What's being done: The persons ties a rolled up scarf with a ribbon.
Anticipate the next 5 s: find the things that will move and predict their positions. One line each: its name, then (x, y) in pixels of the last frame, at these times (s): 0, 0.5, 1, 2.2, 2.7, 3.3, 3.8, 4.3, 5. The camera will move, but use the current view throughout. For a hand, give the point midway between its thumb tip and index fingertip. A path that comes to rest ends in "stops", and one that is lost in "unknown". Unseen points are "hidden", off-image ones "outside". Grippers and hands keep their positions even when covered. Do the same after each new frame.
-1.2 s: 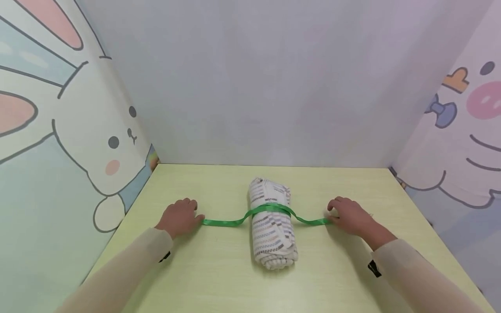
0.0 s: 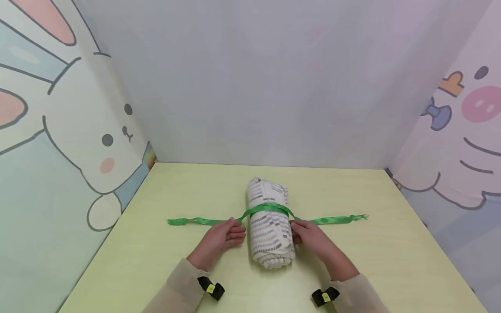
left hand: (237, 224) (242, 221) (238, 207) (236, 197) (236, 197) (242, 190) (260, 189) (266, 186) (264, 185)
right hand: (289, 226) (297, 215) (296, 207) (306, 198) (302, 193) (291, 190) (279, 191) (267, 190) (262, 195)

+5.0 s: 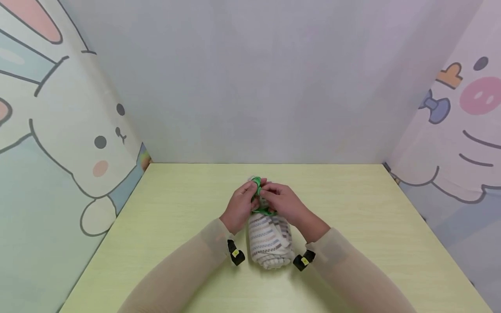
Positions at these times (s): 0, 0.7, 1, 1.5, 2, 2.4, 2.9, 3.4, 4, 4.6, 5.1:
green ribbon: (262, 207) (266, 196) (265, 201) stops
left hand: (261, 185) (263, 191) (266, 198) (267, 196) (264, 188) (265, 187) (262, 185) (260, 183) (253, 187) (244, 192) (234, 195)
right hand: (260, 195) (262, 195) (264, 199) (268, 200) (272, 191) (274, 195) (268, 197) (269, 190) (281, 191) (302, 191) (312, 194)

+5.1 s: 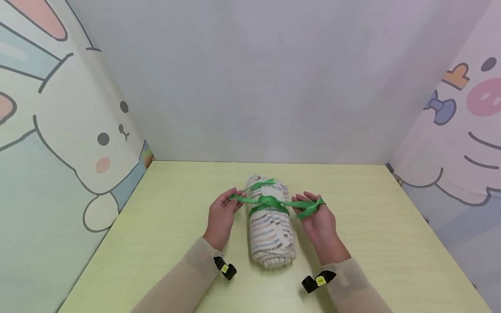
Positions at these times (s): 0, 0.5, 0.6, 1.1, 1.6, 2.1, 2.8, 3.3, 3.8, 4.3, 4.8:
left hand: (235, 194) (222, 194) (220, 194) (211, 197) (208, 207) (216, 187) (255, 209) (253, 209) (247, 206) (235, 197) (214, 191)
right hand: (314, 195) (327, 197) (331, 197) (342, 197) (340, 201) (302, 194) (282, 206) (286, 205) (291, 202) (305, 200) (320, 196)

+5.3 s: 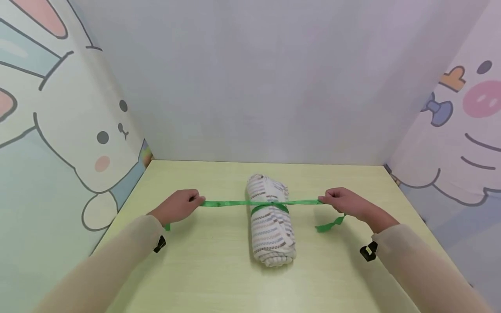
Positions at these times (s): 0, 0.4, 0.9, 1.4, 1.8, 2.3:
left hand: (196, 205) (196, 213) (177, 209) (175, 207) (177, 214) (180, 220)
right hand: (330, 204) (333, 209) (357, 203) (367, 202) (360, 213) (353, 218)

